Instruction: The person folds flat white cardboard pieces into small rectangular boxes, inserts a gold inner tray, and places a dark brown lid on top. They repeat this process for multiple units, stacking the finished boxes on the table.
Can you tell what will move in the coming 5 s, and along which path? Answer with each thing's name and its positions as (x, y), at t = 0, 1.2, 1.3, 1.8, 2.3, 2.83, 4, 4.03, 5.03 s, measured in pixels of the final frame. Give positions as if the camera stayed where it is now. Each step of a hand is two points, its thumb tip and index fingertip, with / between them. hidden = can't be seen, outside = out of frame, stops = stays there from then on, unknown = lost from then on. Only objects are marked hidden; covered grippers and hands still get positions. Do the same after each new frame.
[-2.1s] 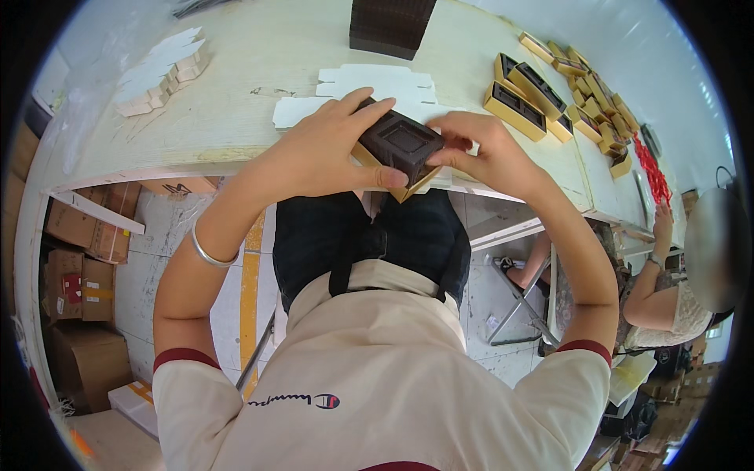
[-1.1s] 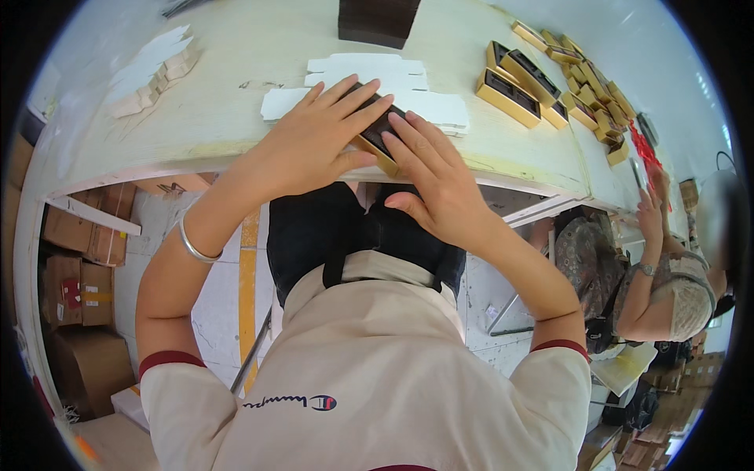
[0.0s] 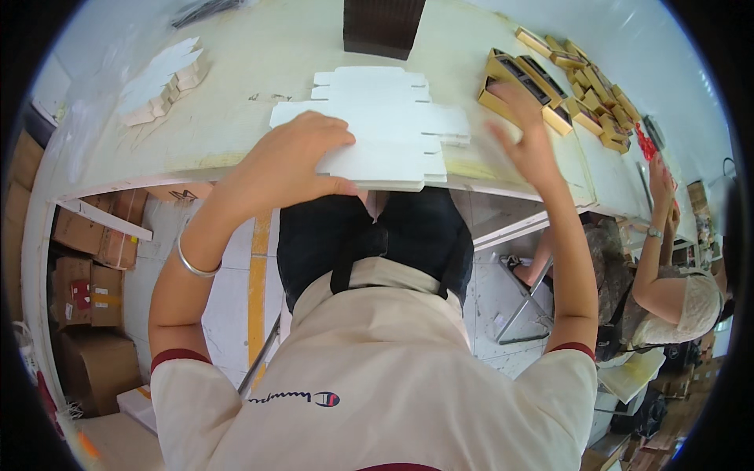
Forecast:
gold and white folding box: (375, 130) (373, 123) (372, 121) (374, 112) (371, 101) (374, 132) (350, 127) (350, 127) (374, 135)
left hand: (344, 189)/(346, 141) (365, 155)/(358, 145) (365, 147)/(358, 140) (363, 103)/(354, 95) (332, 74)/(336, 83) (390, 128)/(369, 112) (308, 100)/(309, 85) (309, 105)/(311, 89) (369, 190)/(376, 163)
right hand: (486, 130)/(491, 99) (404, 127)/(409, 123) (401, 135)/(405, 123) (387, 111)/(400, 116) (424, 143)/(410, 99) (397, 154)/(401, 147) (378, 145)/(367, 137) (379, 152)/(363, 141) (388, 180)/(402, 167)

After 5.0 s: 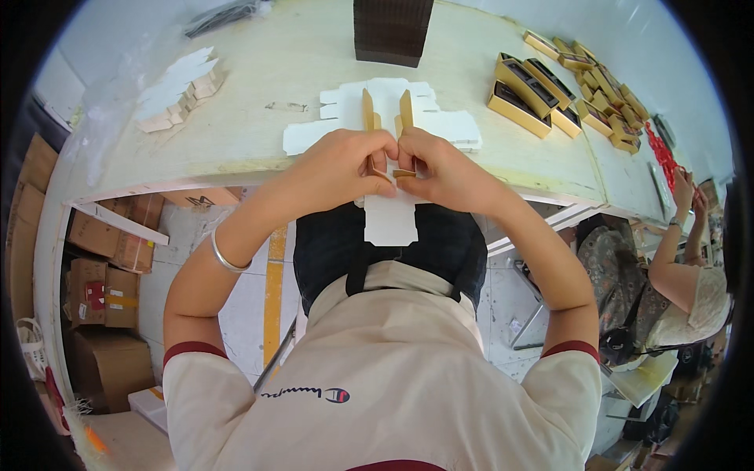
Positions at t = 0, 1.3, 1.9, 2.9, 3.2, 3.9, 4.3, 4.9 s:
gold and white folding box: (388, 141) (377, 137) (395, 102) (386, 148) (381, 137) (383, 136) (382, 135) (384, 143)
left hand: (384, 194)/(390, 168) (391, 178)/(379, 173) (375, 155)/(373, 132) (378, 199)/(369, 182) (391, 185)/(380, 175) (378, 147)/(385, 133) (391, 179)/(378, 172) (406, 197)/(376, 176)
right hand: (402, 185)/(415, 172) (403, 185)/(395, 171) (414, 150)/(420, 140) (415, 187)/(420, 177) (397, 180)/(411, 164) (400, 164)/(404, 151) (400, 183)/(397, 171) (399, 107)/(411, 106)

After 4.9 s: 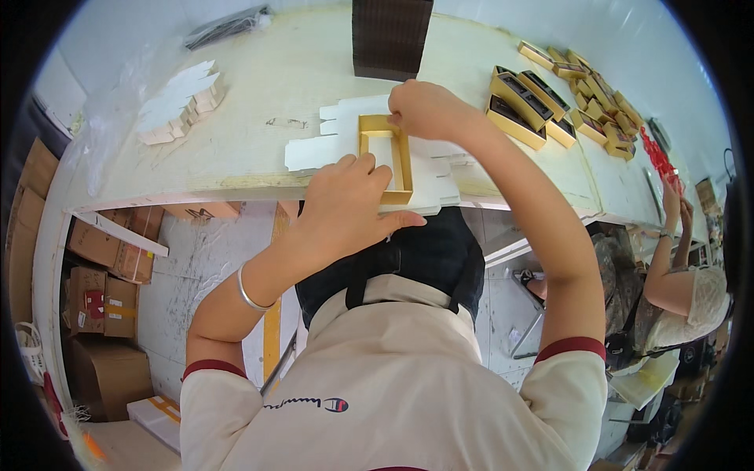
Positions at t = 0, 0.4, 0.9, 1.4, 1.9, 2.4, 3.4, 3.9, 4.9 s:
gold and white folding box: (384, 159) (384, 154) (377, 154) (370, 159) (397, 178) (403, 178) (398, 185) (405, 170) (553, 94)
dark brown plastic tray: hidden hidden hidden hidden (426, 164) (408, 162) (398, 168) (392, 156) hidden
gold and white folding box: hidden hidden hidden hidden hidden hidden hidden (402, 124) (386, 156)
left hand: (406, 212)/(377, 192) (369, 192)/(367, 136) (362, 190)/(359, 132) (361, 191)/(358, 121) (372, 197)/(393, 130) (403, 199)/(405, 132) (392, 160)/(410, 130) (374, 189)/(379, 137) (366, 212)/(360, 168)
right hand: (399, 123)/(411, 122) (408, 101)/(432, 105) outside/(429, 1) outside (439, 117)/(451, 149) (439, 184)/(424, 157) (406, 221)/(416, 163) (403, 195)/(418, 144) (439, 208)/(429, 172)

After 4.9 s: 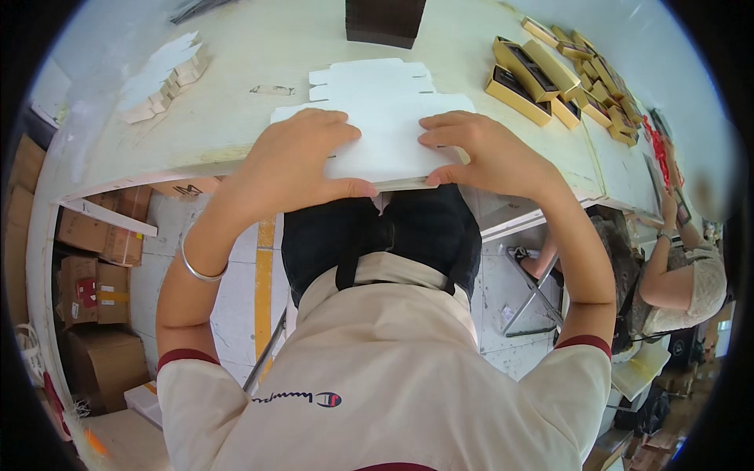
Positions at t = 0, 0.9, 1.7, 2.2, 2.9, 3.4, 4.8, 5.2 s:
gold and white folding box: (377, 124) (377, 114) (377, 98) (378, 118) (375, 108) (361, 116) (378, 123) (379, 120)
left hand: (355, 185)/(349, 137) (368, 140)/(361, 133) (350, 77)/(344, 54) (380, 99)/(379, 70) (363, 131)/(356, 127) (336, 105)/(328, 96) (374, 172)/(353, 161) (384, 170)/(376, 156)
right hand: (435, 180)/(425, 142) (418, 146)/(409, 131) (379, 127)/(371, 98) (395, 145)/(402, 139) (395, 136)/(392, 126) (382, 143)/(387, 136) (393, 166)/(394, 137) (386, 165)/(371, 123)

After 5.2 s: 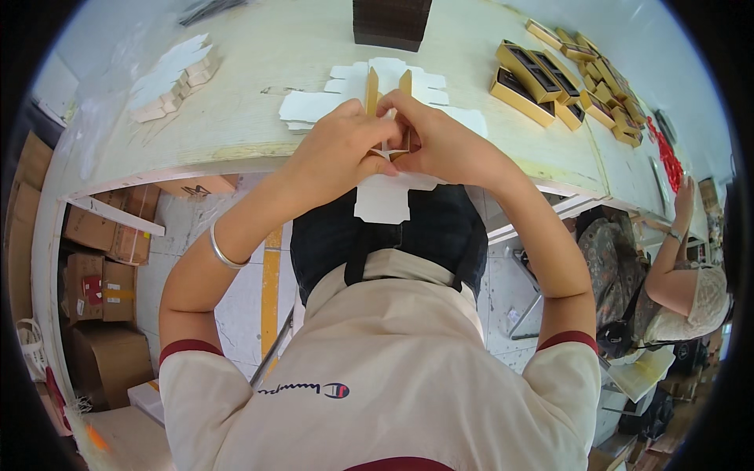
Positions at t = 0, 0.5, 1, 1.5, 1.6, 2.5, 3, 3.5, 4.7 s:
gold and white folding box: (388, 120) (387, 117) (382, 112) (396, 120) (406, 105) (400, 142) (390, 118) stops
left hand: (392, 169)/(385, 155) (399, 142)/(381, 151) (388, 133)/(384, 124) (368, 150)/(363, 140) (366, 133)/(372, 112) (381, 194)/(373, 172) (397, 165)/(389, 151) (405, 159)/(390, 152) (396, 159)/(382, 156)
right hand: (393, 164)/(379, 123) (403, 190)/(403, 152) (401, 154)/(400, 139) (424, 143)/(423, 129) (417, 135)/(422, 124) (449, 188)/(427, 165) (404, 159)/(414, 151) (428, 197)/(415, 164) (397, 93)/(395, 86)

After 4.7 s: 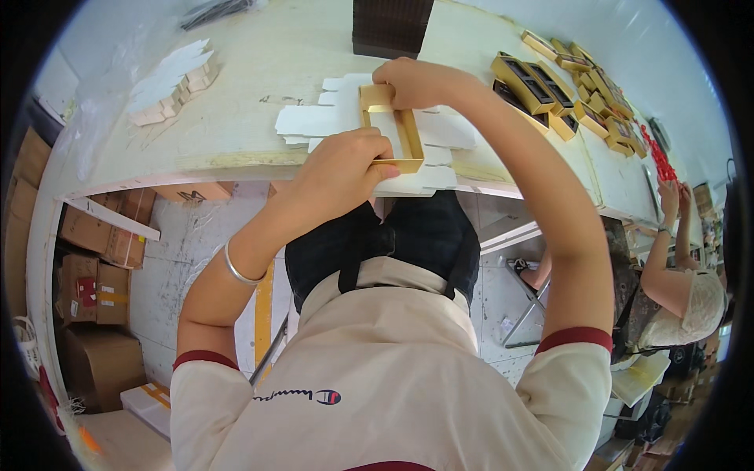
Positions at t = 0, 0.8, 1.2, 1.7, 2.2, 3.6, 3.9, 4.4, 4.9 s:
gold and white folding box: (390, 127) (395, 131) (390, 131) (385, 130) (386, 130) (393, 163) (393, 169) (404, 152) (418, 118)
dark brown plastic tray: hidden hidden hidden hidden hidden (400, 147) (396, 155) (406, 140) (421, 103)
left hand: (393, 170)/(379, 166) (398, 169)/(384, 164) (401, 178)/(372, 167) (368, 165)/(361, 113) (362, 163)/(356, 111) (413, 190)/(397, 116) (392, 193)/(403, 126) (391, 170)/(396, 116) (394, 141)/(384, 78)
right hand: (394, 104)/(393, 97) (384, 103)/(389, 100) (388, 95)/(386, 88) outside outside (434, 167)/(420, 143) (402, 220)/(413, 146) (408, 179)/(403, 138) (455, 134)/(466, 93)

